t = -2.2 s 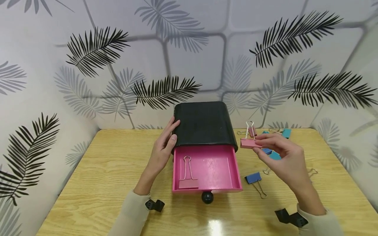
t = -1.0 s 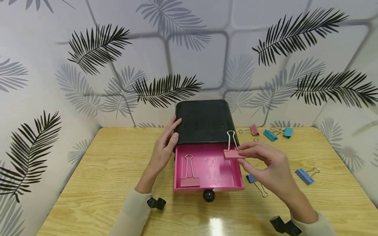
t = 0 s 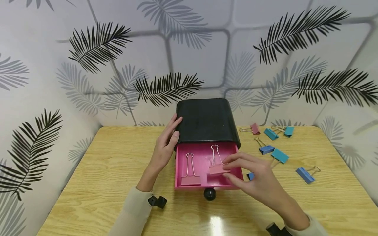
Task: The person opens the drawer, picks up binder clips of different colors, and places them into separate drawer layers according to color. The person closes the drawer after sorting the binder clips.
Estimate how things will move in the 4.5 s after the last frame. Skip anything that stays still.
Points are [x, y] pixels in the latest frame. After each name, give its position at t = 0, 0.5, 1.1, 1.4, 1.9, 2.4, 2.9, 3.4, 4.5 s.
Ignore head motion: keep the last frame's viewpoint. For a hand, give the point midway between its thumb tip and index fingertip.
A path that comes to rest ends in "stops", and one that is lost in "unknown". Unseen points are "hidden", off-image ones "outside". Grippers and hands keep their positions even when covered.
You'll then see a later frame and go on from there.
pink binder clip: [217, 167] [213, 169] [210, 175] [209, 178] [209, 180] stops
right hand: [222, 169] [217, 170] [214, 173] [214, 176] [213, 177] [215, 173] [223, 165] [230, 156] [247, 135]

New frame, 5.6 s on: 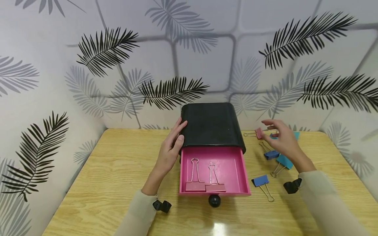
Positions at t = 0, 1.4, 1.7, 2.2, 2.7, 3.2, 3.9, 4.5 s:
pink binder clip: [259, 134] [258, 133] [258, 134] [257, 133] [259, 131] [260, 134] [262, 135] [266, 138]
right hand: [257, 127] [255, 132] [254, 132] [252, 132] [253, 130] [252, 133] [255, 134] [260, 138]

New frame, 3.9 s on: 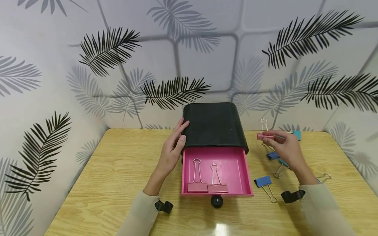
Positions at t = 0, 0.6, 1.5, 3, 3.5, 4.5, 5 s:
pink binder clip: [265, 135] [269, 138] [272, 141] [265, 145] [257, 150] [246, 161] [241, 167]
right hand: [258, 135] [263, 138] [270, 143] [265, 151] [259, 155] [249, 164] [243, 170]

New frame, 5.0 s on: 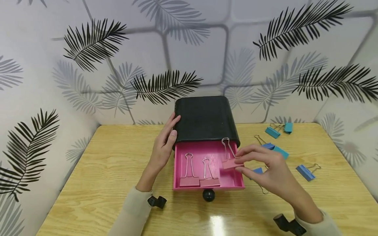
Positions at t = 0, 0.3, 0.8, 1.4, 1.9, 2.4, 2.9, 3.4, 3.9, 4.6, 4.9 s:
pink binder clip: [232, 161] [230, 165] [227, 171] [224, 176] stops
right hand: [234, 164] [232, 166] [229, 171] [227, 175] [227, 178] [229, 173] [232, 177] [226, 192] [218, 198] [207, 196] [208, 194]

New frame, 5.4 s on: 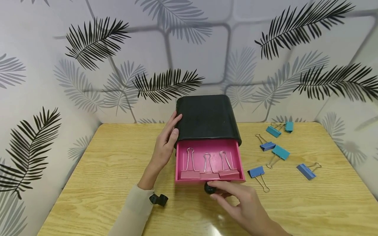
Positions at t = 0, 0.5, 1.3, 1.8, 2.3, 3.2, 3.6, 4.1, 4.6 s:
pink drawer with black knob: [210, 162] [209, 157] [207, 151] [207, 146] stops
right hand: [209, 185] [208, 172] [207, 154] [206, 149] [207, 148] [210, 152] [211, 156] [210, 158] [207, 159]

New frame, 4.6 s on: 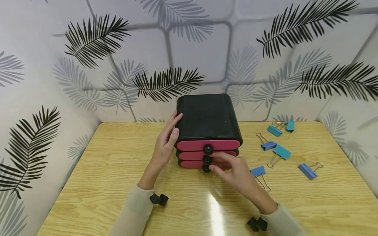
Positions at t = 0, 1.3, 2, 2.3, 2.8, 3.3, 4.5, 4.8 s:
pink drawer with black knob: [207, 156] [208, 161] [208, 167] [209, 168] stops
right hand: [208, 158] [208, 168] [208, 182] [209, 185] [209, 189] [210, 191] [224, 182] [237, 166]

